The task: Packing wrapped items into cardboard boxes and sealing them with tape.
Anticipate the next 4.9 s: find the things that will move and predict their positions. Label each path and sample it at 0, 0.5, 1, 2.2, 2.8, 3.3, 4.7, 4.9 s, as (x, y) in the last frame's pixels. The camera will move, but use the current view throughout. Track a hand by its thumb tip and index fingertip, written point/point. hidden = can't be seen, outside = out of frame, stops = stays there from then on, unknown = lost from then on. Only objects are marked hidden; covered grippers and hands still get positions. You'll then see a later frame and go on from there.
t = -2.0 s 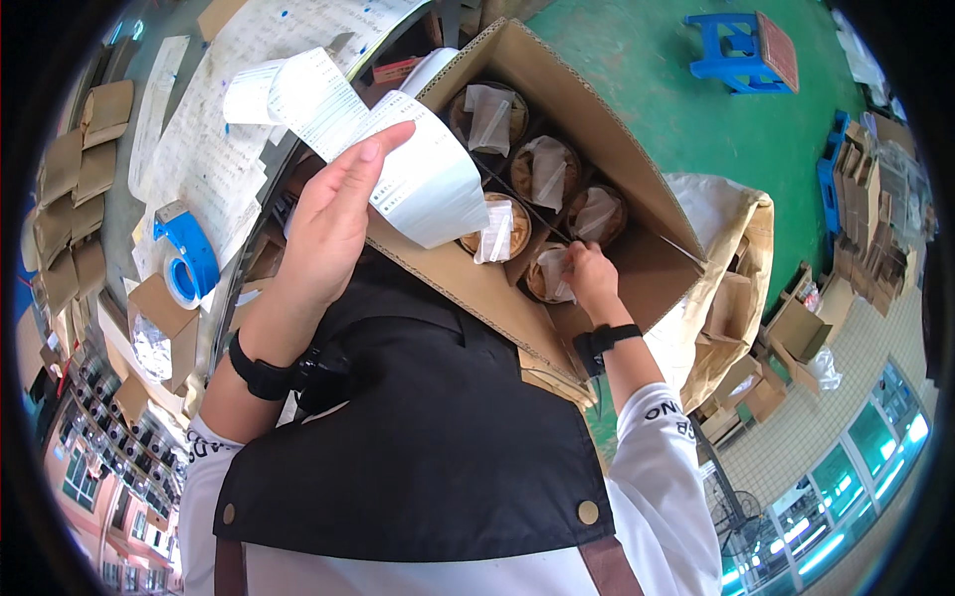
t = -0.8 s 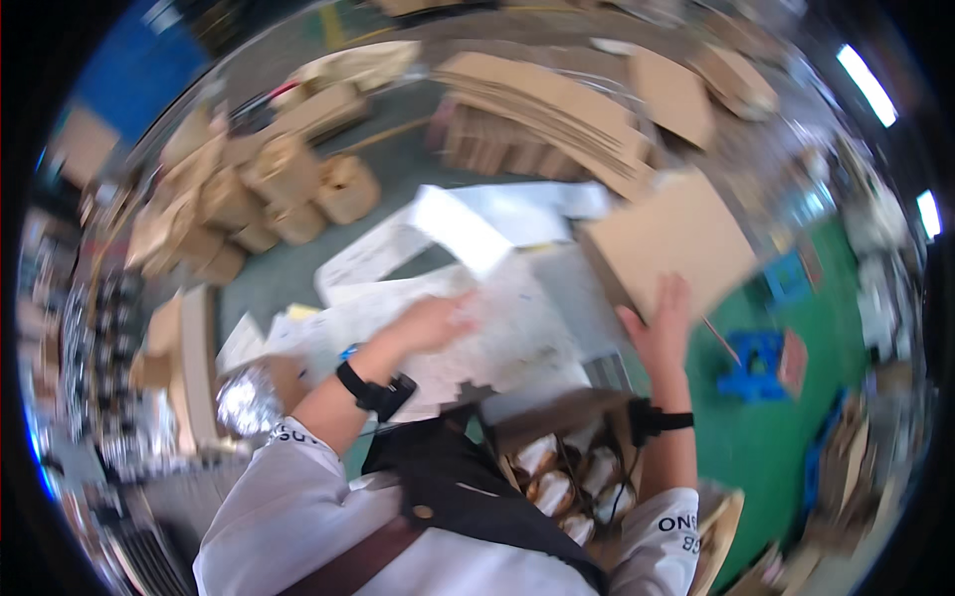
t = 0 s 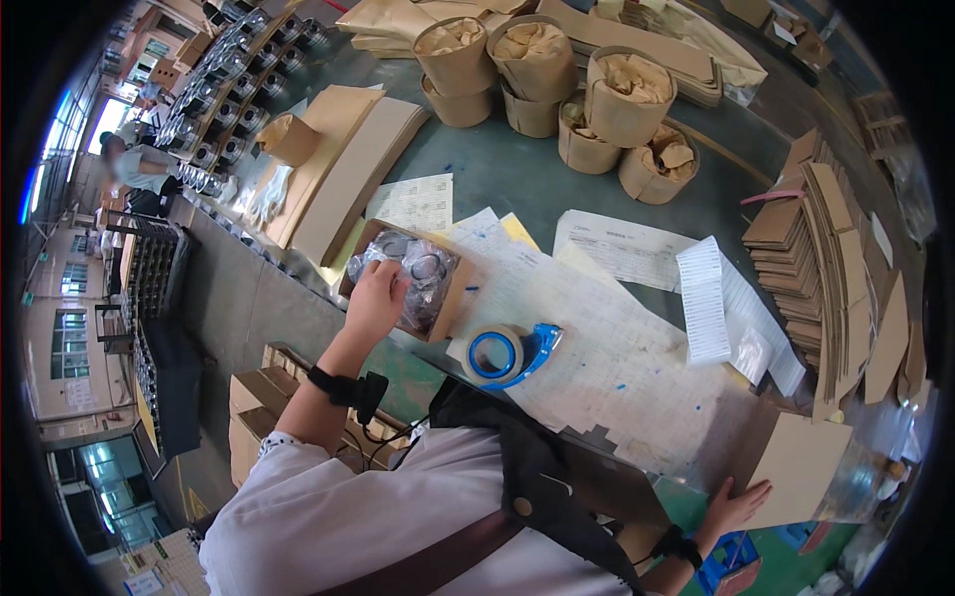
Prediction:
bunch of clear plastic bags with rings: (391, 250) (362, 235) (628, 491) (578, 507) (589, 532) (583, 540) (581, 506) (581, 523)
left hand: (406, 289)/(395, 273) (350, 250)/(356, 245) (630, 474)/(641, 470) (578, 517)/(579, 512) (590, 537)/(599, 534) (587, 558)/(587, 551) (571, 522)/(592, 504) (583, 537)/(598, 520)
right hand: (736, 477)/(770, 479) (740, 476)/(773, 476) (635, 517)/(666, 493) (589, 537)/(590, 530) (601, 565)/(593, 561) (609, 566)/(603, 558) (580, 520)/(573, 514) (574, 495)/(578, 494)

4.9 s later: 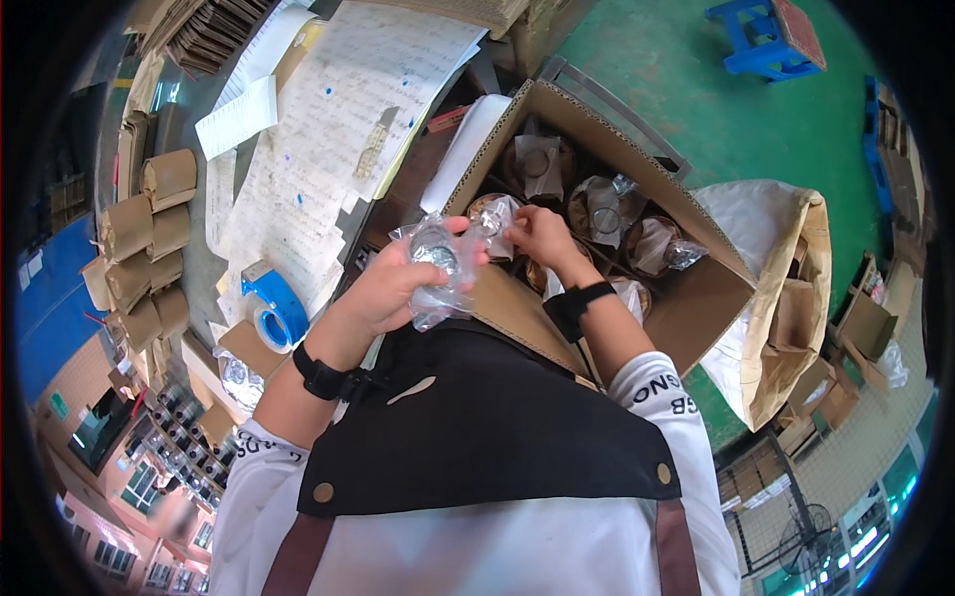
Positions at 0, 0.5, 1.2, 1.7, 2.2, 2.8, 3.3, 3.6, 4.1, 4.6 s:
bunch of clear plastic bags with rings: (437, 268) (495, 279) (517, 264) (543, 273) (298, 319) hidden hidden hidden hidden hidden
flat cardboard sheet: outside outside outside outside outside outside outside outside outside (689, 438)
left hand: (460, 270)/(468, 229) (508, 253)/(518, 250) (511, 267)/(504, 233) (554, 271)/(549, 260) (293, 303)/(301, 281) (243, 253)/(208, 243) (476, 49)/outside outside outside (422, 453)/(500, 428)
right hand: (504, 232)/(514, 223) (534, 276)/(543, 273) (564, 267)/(576, 267) (581, 292)/(580, 273) (617, 293)/(638, 270) (624, 261)/(631, 251) (636, 330)/(645, 319) (703, 282)/(715, 270) (647, 306)/(664, 289) (751, 462)/(788, 413)

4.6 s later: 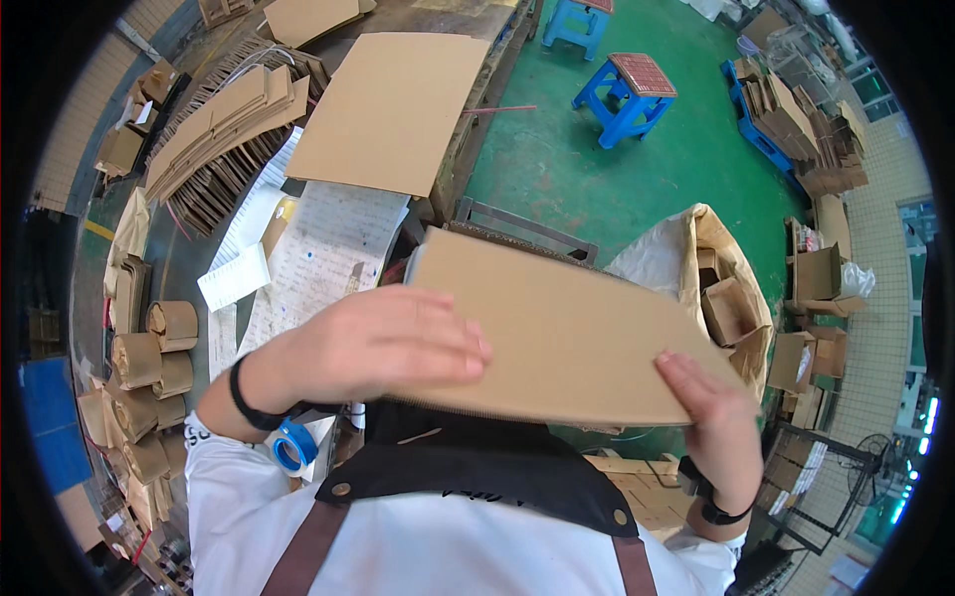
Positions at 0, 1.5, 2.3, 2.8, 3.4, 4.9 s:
cardboard box of wrapped items: hidden (523, 343) (511, 328) (470, 328) (529, 361) (502, 326)
blue tape dispenser: (293, 444) (293, 444) (293, 444) (293, 444) (327, 340) (453, 318)
left hand: (432, 396)/(465, 360) (520, 354)/(473, 319) (497, 354)/(507, 332) (513, 335)/(507, 300) (505, 349)/(499, 316) (438, 290)/(435, 294)
right hand: (691, 393)/(686, 339) (559, 410)/(559, 370) (527, 333)/(534, 299) (455, 340)/(448, 319) (368, 335)/(357, 301) (493, 349)/(509, 305)

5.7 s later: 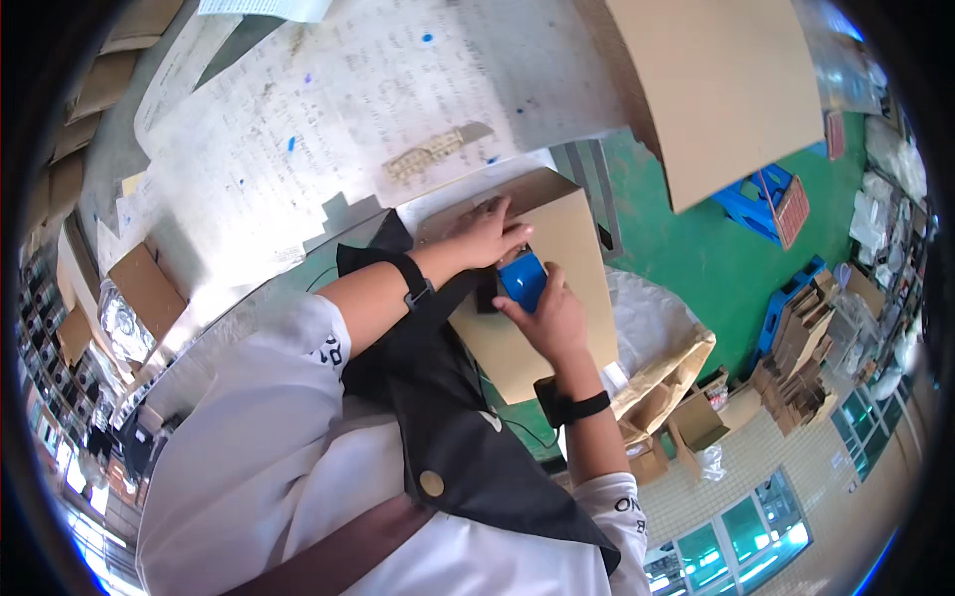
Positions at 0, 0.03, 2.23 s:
cardboard box of wrapped items: (530, 291) (525, 292) (546, 312)
blue tape dispenser: (518, 280) (519, 281) (498, 36)
left hand: (528, 229)/(503, 195) (523, 227)/(499, 194) (543, 179)/(548, 134)
right hand: (512, 304)/(556, 282) (518, 302)/(554, 282) (531, 383)/(520, 375)

